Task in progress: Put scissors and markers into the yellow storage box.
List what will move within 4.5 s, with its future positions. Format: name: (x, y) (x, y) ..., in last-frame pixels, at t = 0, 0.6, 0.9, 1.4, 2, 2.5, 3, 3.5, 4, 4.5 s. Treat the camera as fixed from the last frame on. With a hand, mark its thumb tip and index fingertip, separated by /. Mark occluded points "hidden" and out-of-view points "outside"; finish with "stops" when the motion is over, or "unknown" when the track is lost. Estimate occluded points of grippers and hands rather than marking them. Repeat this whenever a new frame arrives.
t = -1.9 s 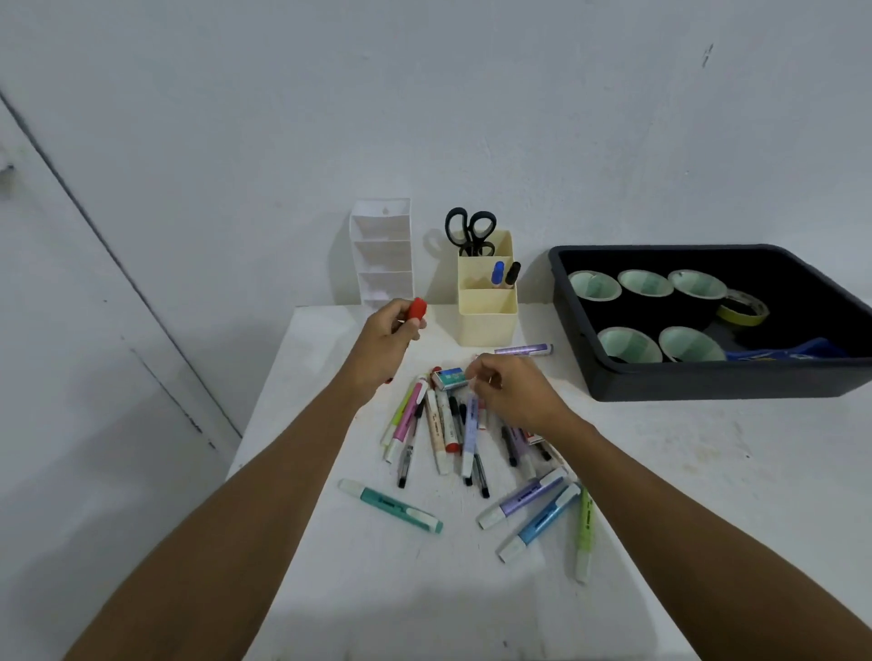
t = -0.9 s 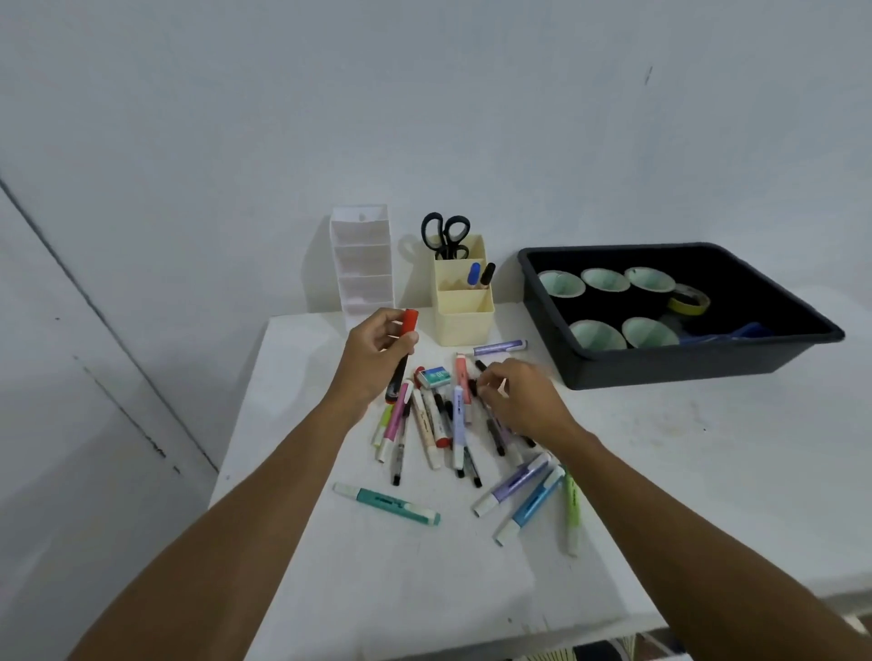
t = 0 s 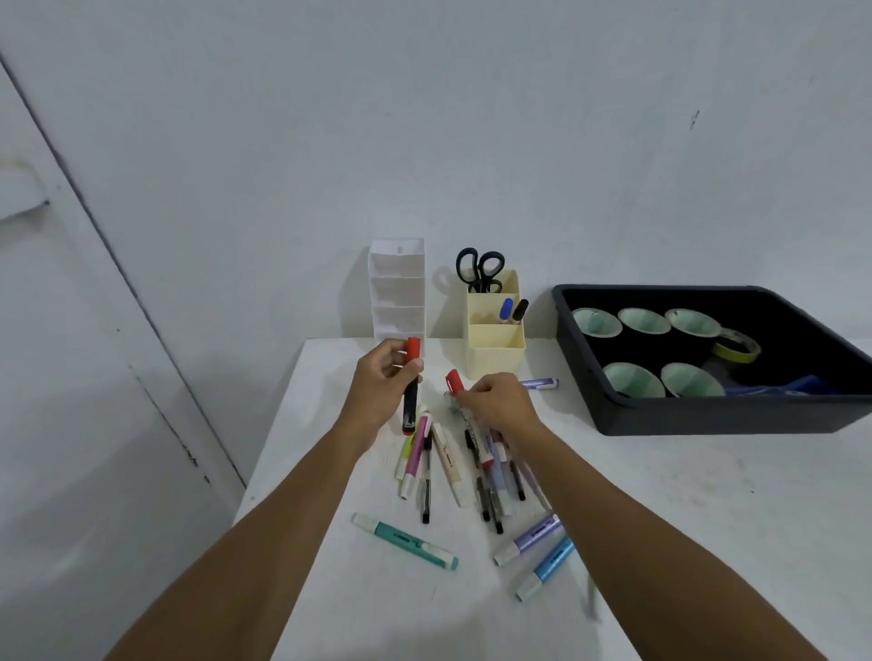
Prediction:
black marker with red cap: (411, 386) (465, 293) (477, 291) (487, 308) (496, 312) (489, 311) (481, 311) stops
white marker with red cap: (470, 416) (509, 268) (505, 293) (492, 308) stops
black ballpoint pen: (532, 429) (532, 429) (532, 429) (532, 429) (532, 429) (532, 429) (532, 429) (532, 429) (530, 410) (534, 375)
black ballpoint pen: (478, 476) (478, 476) (478, 476) (478, 476) (478, 476) (478, 476) (478, 476) (478, 476) (474, 479) (484, 411)
left hand: (421, 358)/(420, 348) (476, 287)/(470, 271) (485, 292)/(482, 276) (491, 320)/(488, 289) (496, 322)/(496, 286) (488, 315)/(490, 289) (482, 317)/(488, 293) (471, 348)/(475, 328) (475, 425)/(449, 430) (483, 359)/(487, 371)
right hand: (453, 390)/(467, 403) (502, 259)/(515, 249) (497, 297)/(504, 286) (514, 322)/(509, 301) (513, 319)/(511, 296) (510, 320)/(507, 301) (509, 319)/(501, 305) (535, 348)/(530, 330) (520, 391)/(506, 385) (537, 353)/(527, 312)

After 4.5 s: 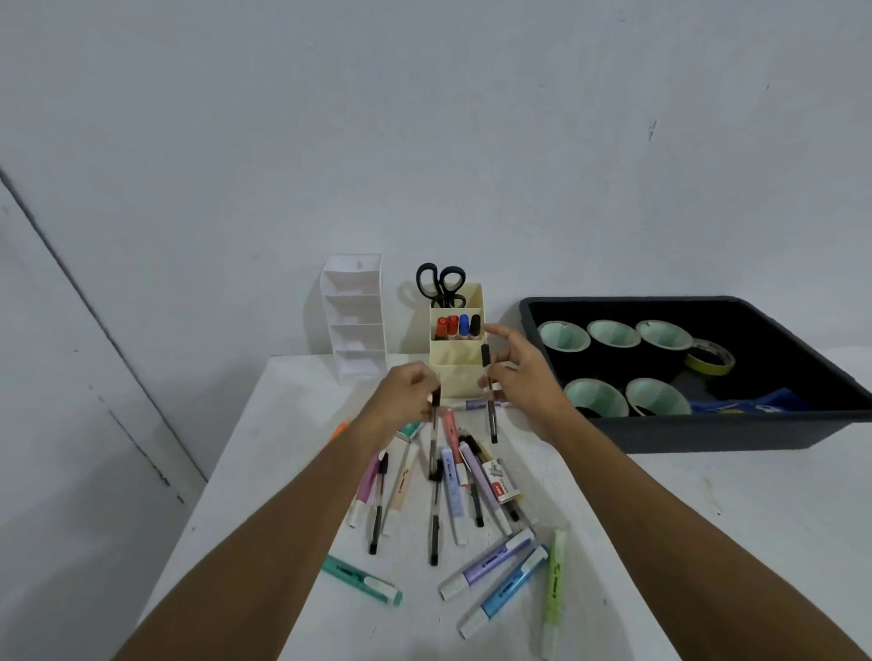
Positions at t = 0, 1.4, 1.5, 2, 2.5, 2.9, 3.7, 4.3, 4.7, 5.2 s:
black ballpoint pen: (489, 394) (486, 355) stops
black ballpoint pen: (435, 433) (471, 349) (471, 350) (477, 355) stops
black ballpoint pen: (436, 515) (436, 515) (436, 515) (436, 515) (436, 515) (453, 512) (456, 428) (459, 380) (467, 333) (473, 335)
black ballpoint pen: (377, 504) (377, 504) (377, 504) (377, 504) (377, 504) (378, 504) (379, 498) (410, 386) (423, 330) (445, 340)
left hand: (438, 378)/(441, 390) (466, 345)/(477, 339) (469, 348)/(480, 341) (465, 360)/(475, 347) (412, 418)/(406, 425) (396, 442)/(373, 451) (407, 456)/(393, 448) (411, 345)/(422, 343) (421, 302)/(431, 299) (448, 327)/(441, 323)
right hand: (492, 371)/(482, 329) (485, 361)/(488, 338) (490, 362)/(487, 337) (513, 361)/(499, 345) (425, 458)/(446, 461) (420, 451)/(443, 441) (468, 377)/(469, 378) (477, 331)/(474, 330) (490, 298)/(486, 296) (487, 306)/(488, 302)

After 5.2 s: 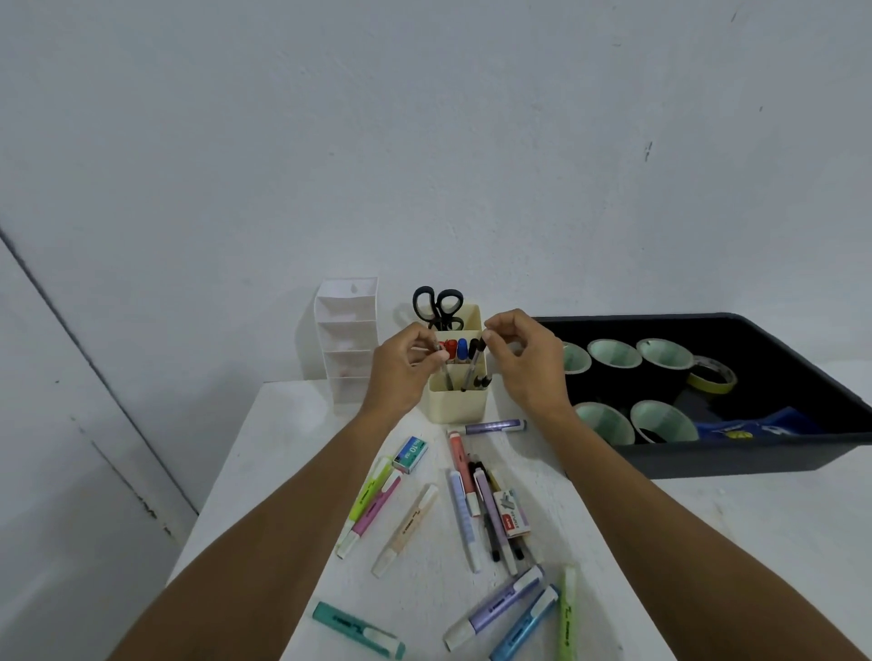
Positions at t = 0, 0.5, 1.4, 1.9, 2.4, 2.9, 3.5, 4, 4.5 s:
black ballpoint pen: (474, 363) (471, 379) stops
black ballpoint pen: (444, 368) (460, 379) stops
black ballpoint pen: (488, 523) (488, 523) (488, 523) (491, 527) (480, 476) (418, 403) (418, 361) (435, 373) (449, 380)
black ballpoint pen: (507, 532) (507, 532) (507, 532) (519, 508) (494, 434) (464, 399) (453, 380) (455, 372) (460, 381)
left hand: (447, 354)/(440, 349) (464, 384)/(456, 374) (461, 428)/(466, 418) (472, 468)/(466, 469) (457, 427)/(454, 418) (419, 360)/(413, 363) (412, 341)/(415, 332) (432, 362)/(437, 353) (444, 385)/(453, 366)
right hand: (488, 332)/(488, 328) (476, 371)/(476, 364) (487, 453)/(479, 454) (483, 445)/(483, 452) (494, 386)/(488, 372) (477, 354)/(472, 339) (471, 333)/(468, 321) (455, 349)/(458, 337) (493, 389)/(478, 364)

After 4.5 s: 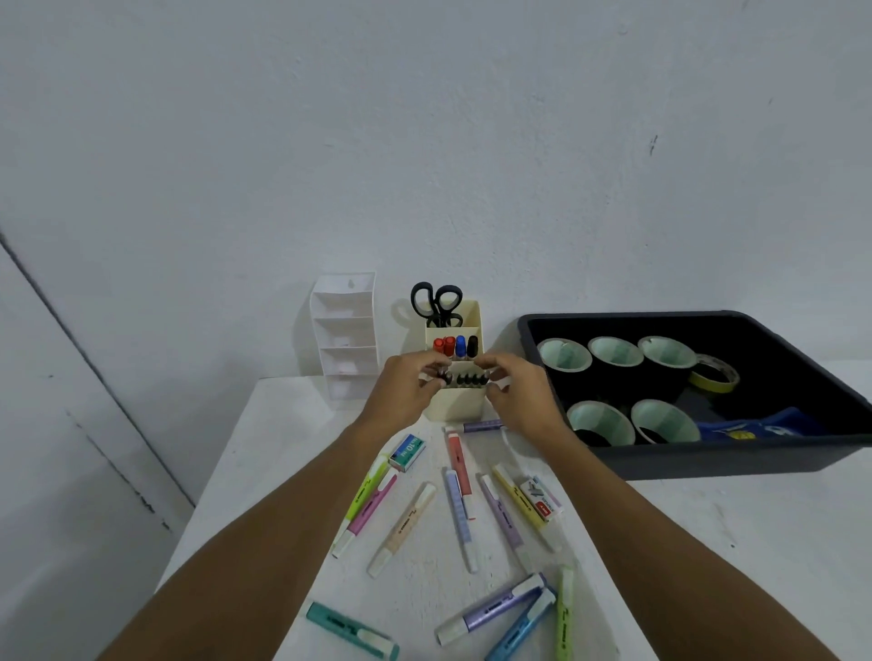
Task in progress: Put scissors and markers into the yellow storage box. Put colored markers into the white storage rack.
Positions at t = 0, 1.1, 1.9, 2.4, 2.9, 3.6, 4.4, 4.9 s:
yellow highlighter: (525, 506) (525, 506) (525, 506) (484, 510) (456, 473) (400, 461) (281, 298) (320, 303)
pastel green highlighter: (564, 619) (564, 619) (564, 619) (505, 609) (518, 594) (462, 503) (345, 276) (362, 311)
left hand: (441, 382)/(451, 364) (424, 495)/(418, 471) (442, 501)/(448, 469) (493, 502)/(460, 453) (451, 437)/(444, 404) (413, 423)/(412, 396) (309, 299)/(304, 285) (337, 310)/(337, 299)
right hand: (492, 387)/(476, 362) (504, 537)/(505, 489) (522, 521)/(507, 510) (502, 583)/(522, 548) (522, 576)/(526, 552) (484, 467)/(478, 462) (365, 271)/(359, 254) (376, 316)/(364, 304)

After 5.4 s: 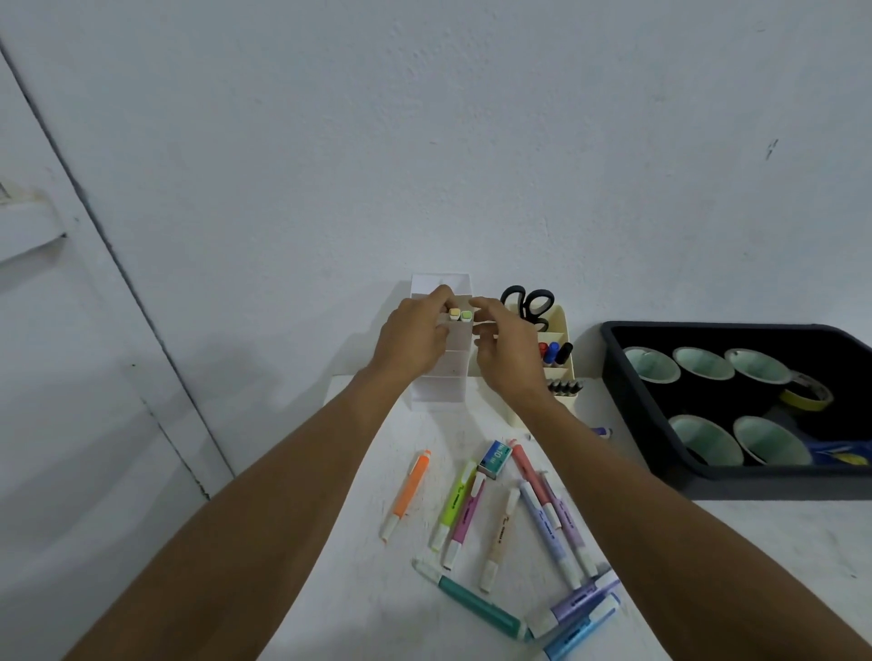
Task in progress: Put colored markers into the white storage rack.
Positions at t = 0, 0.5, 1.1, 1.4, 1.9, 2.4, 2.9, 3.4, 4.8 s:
pale blue highlighter: (549, 533) (549, 533) (549, 533) (549, 533) (549, 533) (549, 533) (544, 526) (505, 474) (424, 317)
lilac highlighter: (568, 525) (568, 525) (568, 525) (568, 525) (568, 525) (568, 525) (568, 525) (562, 520) (440, 316)
left hand: (443, 326)/(451, 311) (439, 333)/(451, 309) (438, 334)/(448, 308) (441, 338)/(449, 309) (445, 347)/(449, 302) (501, 512)/(491, 493) (563, 532)/(525, 475) (507, 456)/(498, 427) (421, 318)/(421, 310)
right hand: (489, 332)/(471, 300) (493, 343)/(467, 307) (489, 348)/(469, 305) (490, 350)/(470, 308) (497, 359)/(484, 315) (556, 496)/(542, 487) (569, 521)/(558, 469) (552, 511)/(539, 472) (470, 341)/(449, 304)

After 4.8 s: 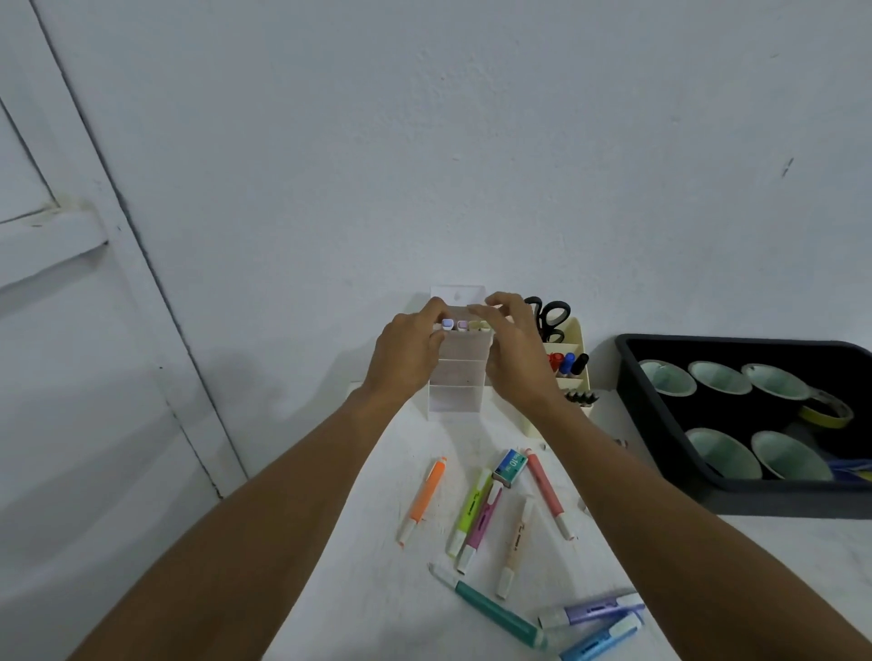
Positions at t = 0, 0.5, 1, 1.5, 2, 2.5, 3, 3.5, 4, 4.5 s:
peach highlighter: (515, 547) (515, 547) (515, 547) (528, 522) (481, 413) (441, 319) (435, 328) stops
magenta highlighter: (480, 526) (480, 526) (480, 526) (480, 526) (480, 526) (480, 526) (480, 526) (480, 526) (480, 526) (506, 508)
left hand: (443, 325)/(444, 318) (429, 348)/(445, 318) (462, 421)/(466, 408) (533, 520)/(516, 512) (471, 443)/(470, 441) (431, 376)/(406, 324) (443, 367)/(418, 299) (441, 382)/(434, 327) (473, 482)/(468, 464) (513, 508)/(502, 492)
right hand: (491, 349)/(471, 312) (497, 354)/(484, 313) (531, 421)/(507, 405) (565, 493)/(551, 481) (485, 379)/(483, 370) (446, 320)/(441, 309) (485, 337)/(465, 298) (488, 376)/(477, 330) (536, 464)/(518, 449) (596, 512)/(579, 503)

